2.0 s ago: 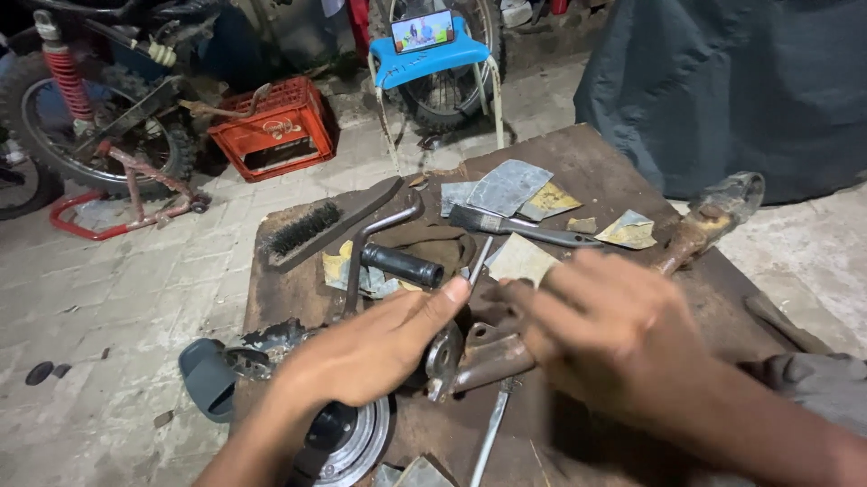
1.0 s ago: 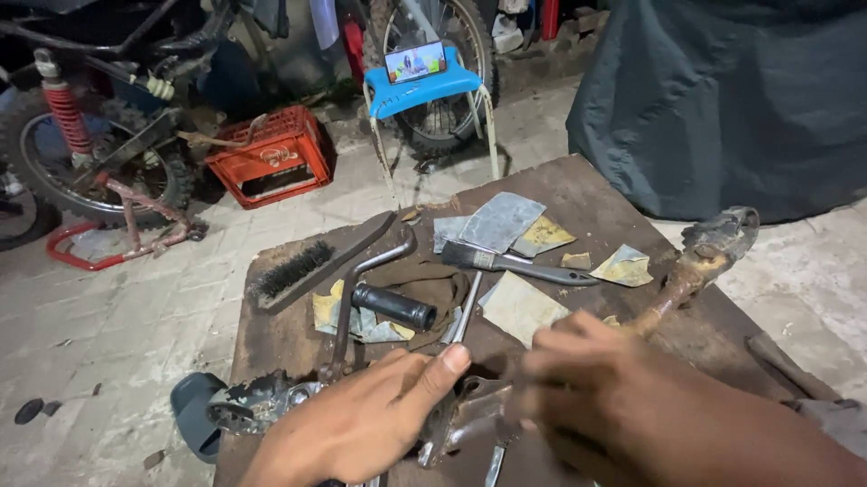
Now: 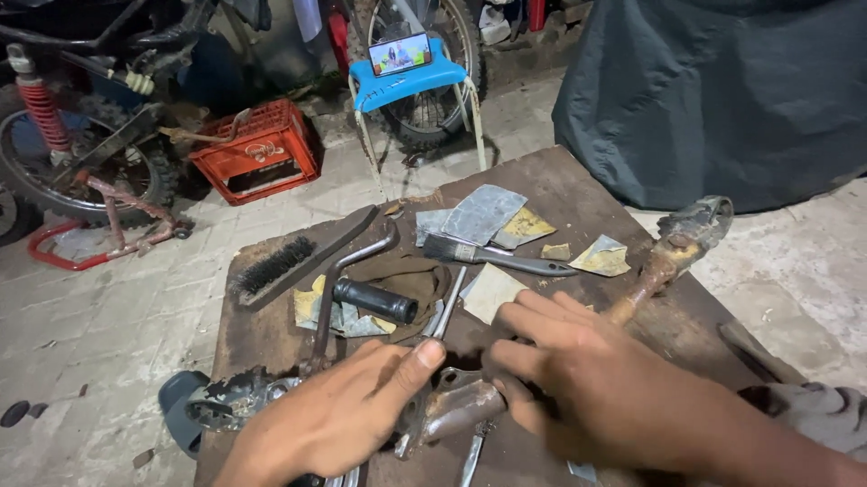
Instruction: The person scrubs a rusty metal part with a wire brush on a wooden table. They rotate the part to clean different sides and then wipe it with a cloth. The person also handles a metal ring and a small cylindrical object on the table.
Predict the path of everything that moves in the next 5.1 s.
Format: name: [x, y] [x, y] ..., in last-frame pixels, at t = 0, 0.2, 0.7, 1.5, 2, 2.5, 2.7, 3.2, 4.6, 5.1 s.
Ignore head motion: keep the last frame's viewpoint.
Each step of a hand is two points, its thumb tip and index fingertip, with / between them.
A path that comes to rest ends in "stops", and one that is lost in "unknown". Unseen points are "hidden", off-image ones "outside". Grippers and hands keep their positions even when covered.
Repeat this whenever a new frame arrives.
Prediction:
rusty metal bracket with tube: [444, 409] [444, 405] [444, 399] [437, 413] [425, 425] [415, 433] [438, 421] [430, 430] [421, 436] [422, 436]
small dark sandpaper piece: [497, 346] [515, 325] [520, 346] hidden hidden hidden hidden hidden [461, 386] [462, 386]
left hand: [435, 339]/[404, 414] [433, 337]/[434, 382] [432, 369]/[434, 344] [434, 339]/[406, 415] [439, 332]/[433, 389] [424, 345]/[427, 375] [433, 471]/[435, 330] [439, 342]/[418, 372] [435, 349]/[383, 409] [435, 349]/[383, 412]
right hand: [506, 385]/[517, 386] [509, 382]/[521, 390] [528, 393]/[506, 316] [473, 396]/[480, 401] [451, 412]/[472, 433] outside/[496, 469] [496, 398]/[493, 412] [471, 421]/[455, 425] [476, 424]/[471, 422] [479, 420]/[478, 422]

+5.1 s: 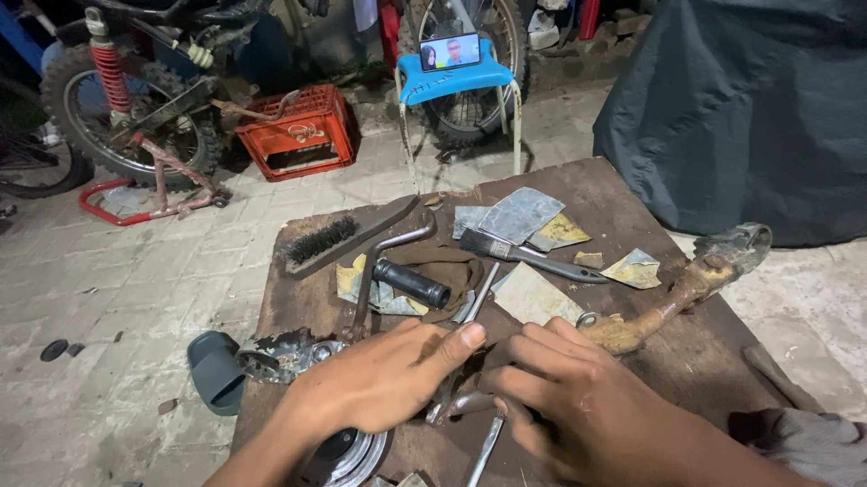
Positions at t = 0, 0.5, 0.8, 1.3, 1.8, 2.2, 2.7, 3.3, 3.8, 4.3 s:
left hand: [476, 324]/[419, 376] [476, 325]/[421, 380] [477, 323]/[430, 392] [477, 323]/[434, 390] [475, 323]/[436, 404] [479, 323]/[432, 398] [478, 325]/[425, 384] [479, 327]/[432, 395] [483, 324]/[439, 403] [478, 325]/[421, 374]
right hand: [503, 398]/[502, 399] [511, 391]/[487, 394] [510, 419]/[469, 404] [467, 461]/[459, 394] [518, 393]/[476, 403] [491, 415]/[475, 418] [492, 421]/[492, 418] [508, 391]/[521, 404] [513, 400]/[514, 406] [496, 430]/[502, 423]

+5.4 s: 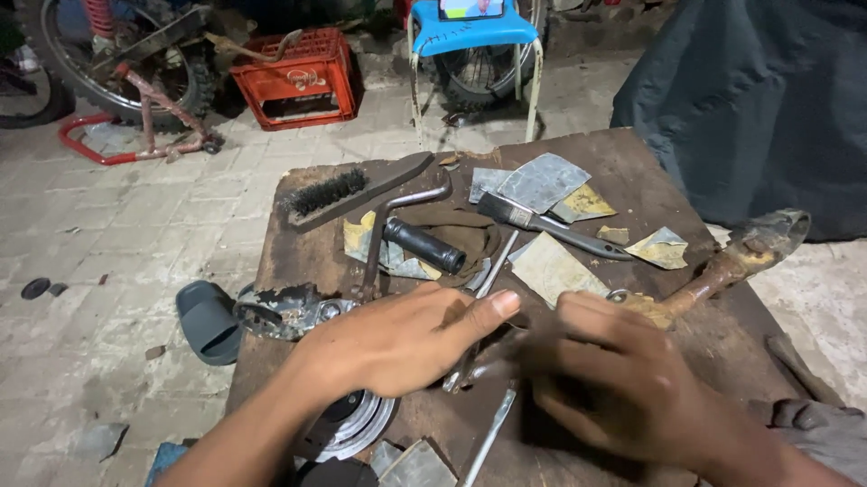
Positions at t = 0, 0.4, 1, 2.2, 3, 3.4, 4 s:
rusty metal bracket with tube: [470, 369] [469, 367] [465, 369] [460, 373] [445, 368] [462, 369] [464, 370]
small dark sandpaper piece: [534, 329] [526, 331] [507, 350] [498, 355] stops
left hand: [512, 296]/[433, 339] [510, 296]/[432, 338] [504, 299]/[430, 347] [505, 301]/[430, 342] [490, 297]/[451, 352] [501, 302]/[436, 348] [502, 300]/[437, 348]
right hand: [524, 380]/[513, 356] [519, 406]/[508, 389] [524, 370]/[497, 360] [524, 399]/[524, 384] [518, 389]/[516, 387] [521, 373]/[535, 372] [524, 367]/[519, 356]

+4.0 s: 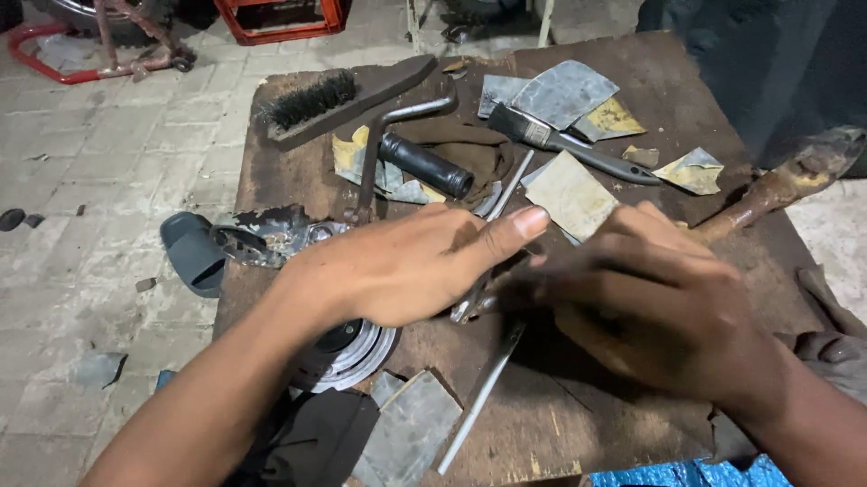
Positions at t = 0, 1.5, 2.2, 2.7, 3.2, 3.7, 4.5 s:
right hand: [543, 298]/[539, 286] [539, 330]/[533, 318] [547, 296]/[515, 269] [550, 280]/[537, 265] [538, 304]/[527, 273] [533, 308]/[528, 284] [533, 299]/[510, 273]

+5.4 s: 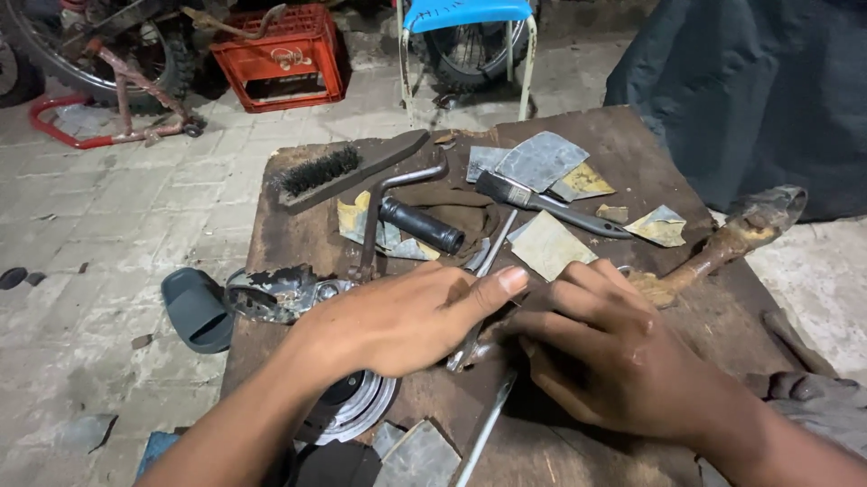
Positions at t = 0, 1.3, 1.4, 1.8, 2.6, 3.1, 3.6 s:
right hand: [523, 348]/[503, 325] [518, 351]/[503, 326] [511, 348]/[501, 335] [518, 348]/[502, 338] [512, 355]/[490, 331] stops

